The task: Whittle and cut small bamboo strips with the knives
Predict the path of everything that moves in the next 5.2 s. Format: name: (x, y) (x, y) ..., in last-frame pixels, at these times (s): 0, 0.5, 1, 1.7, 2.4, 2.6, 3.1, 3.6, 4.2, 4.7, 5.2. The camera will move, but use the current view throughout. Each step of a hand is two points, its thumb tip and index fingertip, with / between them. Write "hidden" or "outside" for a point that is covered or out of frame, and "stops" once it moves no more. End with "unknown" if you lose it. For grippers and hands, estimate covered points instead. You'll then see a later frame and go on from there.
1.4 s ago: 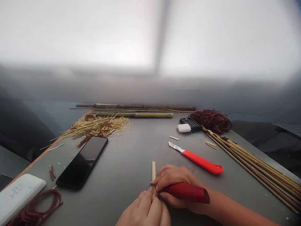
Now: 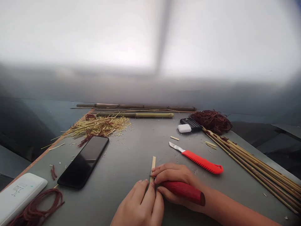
dark red-handled carving knife: (179, 190) (175, 176) (172, 173) (173, 173) (172, 173) (174, 175) (177, 170) (177, 169) (184, 168) (195, 141) (196, 144)
flat pale bamboo strip: (152, 176) (152, 172) (149, 169) (150, 169) (150, 169) (151, 169) (150, 169) (151, 169) (151, 170) (146, 173) (141, 166)
left hand: (150, 194)/(157, 192) (168, 215)/(160, 187) (165, 203)/(154, 175) (162, 204)/(148, 172) (156, 196)/(150, 173) (165, 217)/(152, 179) (170, 217)/(155, 179) (173, 220)/(155, 178) (161, 204)/(155, 179) (137, 172)/(138, 177) (131, 163)/(136, 168)
right hand: (158, 192)/(153, 189) (159, 183)/(154, 179) (156, 178)/(151, 174) (157, 178)/(152, 173) (156, 178)/(151, 171) (157, 181)/(152, 172) (162, 173)/(158, 174) (161, 172)/(157, 172) (166, 166)/(165, 168) (191, 142)/(191, 142) (189, 145)/(192, 148)

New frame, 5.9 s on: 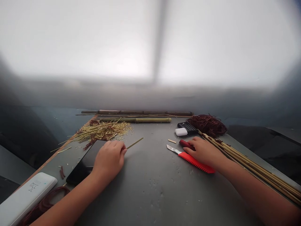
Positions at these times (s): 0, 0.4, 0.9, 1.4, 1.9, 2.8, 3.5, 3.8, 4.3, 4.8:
flat pale bamboo strip: (128, 148) (147, 167) (153, 174) (154, 179) (154, 178) (153, 179) (157, 204) (155, 178) (155, 176) (154, 171)
left hand: (122, 148)/(122, 153) (140, 167)/(140, 174) (141, 174)/(147, 181) (147, 174)/(153, 175) (141, 181)/(147, 190) (138, 192)/(147, 194) (141, 205)/(144, 212) (138, 188)/(146, 191) (142, 179)/(147, 190) (153, 174)/(152, 184)
right hand: (185, 146)/(188, 150) (161, 169)/(157, 162) (158, 173)/(160, 182) (163, 177)/(155, 177) (163, 175)/(160, 185) (165, 181)/(161, 191) (165, 198)/(165, 208) (166, 175)/(165, 190) (164, 173)/(163, 186) (159, 173)/(155, 177)

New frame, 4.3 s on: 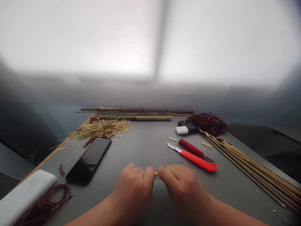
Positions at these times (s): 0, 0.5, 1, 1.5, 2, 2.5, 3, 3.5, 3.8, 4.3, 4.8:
flat pale bamboo strip: (156, 174) (155, 169) (155, 173) (155, 166) (153, 169) (146, 167) (142, 164) (145, 173) (145, 174) (147, 174) (140, 167)
short pale bamboo piece: hidden hidden hidden hidden hidden (165, 174) (159, 177) (157, 181) (156, 180) (156, 181) (151, 169)
left hand: (143, 176)/(147, 188) (154, 172)/(153, 182) (141, 177)/(147, 186) (150, 171)/(153, 184) (156, 172)/(157, 177) (152, 159)/(146, 163) (147, 166)/(145, 166) (162, 172)/(158, 178) (161, 173)/(155, 183) (160, 172)/(151, 181) (155, 163)/(149, 172)
right hand: (166, 171)/(164, 184) (160, 171)/(156, 174) (166, 173)/(162, 182) (163, 168)/(157, 173) (158, 169)/(156, 174) (157, 165)/(160, 170) (160, 170)/(161, 172) (160, 176)/(160, 175) (160, 174)/(155, 166) (166, 171)/(164, 180) (160, 174)/(158, 178)

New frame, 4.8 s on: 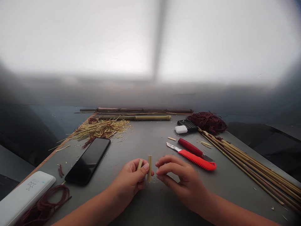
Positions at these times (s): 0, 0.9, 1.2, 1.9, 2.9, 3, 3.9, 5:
flat pale bamboo strip: (139, 166) (138, 168) (139, 169) hidden (144, 174) (143, 175) (143, 177) (146, 175)
short pale bamboo piece: (150, 169) (150, 170) (150, 172) (156, 182) (154, 185) stops
left hand: (154, 163)/(148, 172) (154, 164)/(146, 171) (154, 167)/(146, 174) (150, 164)/(156, 170) (154, 165)/(160, 173) (153, 165)/(159, 170) (155, 166)/(160, 176) (150, 162)/(153, 166)
right hand: (159, 174)/(157, 177) (154, 178)/(153, 180) (156, 172)/(153, 176) (161, 167)/(159, 173) (165, 184)/(154, 180) (165, 181)/(153, 177) (157, 172)/(150, 173) (160, 192)/(155, 199)

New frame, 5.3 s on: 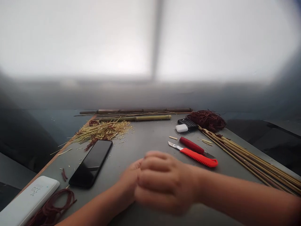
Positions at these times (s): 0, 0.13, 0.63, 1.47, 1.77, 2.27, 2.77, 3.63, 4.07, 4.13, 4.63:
dark red-handled carving knife: (196, 148) (196, 148) (196, 148) (196, 139) (193, 132) (163, 165) (165, 163) (191, 140) (204, 132) (205, 134) (165, 149)
flat pale bamboo strip: hidden hidden hidden hidden (135, 158) (141, 166) (148, 169) (154, 182) (155, 178) (156, 178) (154, 174)
short pale bamboo piece: (160, 184) (160, 184) (148, 161) (146, 158) (146, 158) (151, 159) (152, 160) (180, 139) (184, 140) stops
right hand: (140, 193)/(141, 203) (125, 144)/(123, 150) (138, 132)/(142, 136) (194, 141)/(191, 139) (183, 136)/(186, 135) (159, 169)/(154, 163) (163, 168)/(162, 167) (190, 143)/(192, 145) (194, 127)/(199, 136) (193, 128)/(195, 136) (158, 153)/(162, 148)

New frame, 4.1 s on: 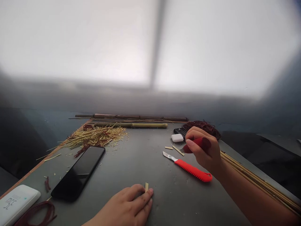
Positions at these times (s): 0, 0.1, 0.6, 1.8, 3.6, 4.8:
dark red-handled carving knife: (194, 146) (194, 149) (157, 160) (170, 173) (170, 188) (165, 190)
flat pale bamboo strip: (146, 191) (147, 191) (146, 187) (148, 183) (149, 186) (148, 184)
left hand: (144, 210)/(153, 201) (145, 211)/(155, 198) (142, 200)/(150, 195) (151, 208)/(157, 196) (156, 209)/(161, 200) (155, 206)/(162, 199)
right hand: (186, 139)/(192, 148) (185, 140)/(188, 148) (150, 164)/(155, 159) (174, 182)/(163, 162) (168, 190)/(159, 189) (164, 188)/(156, 190)

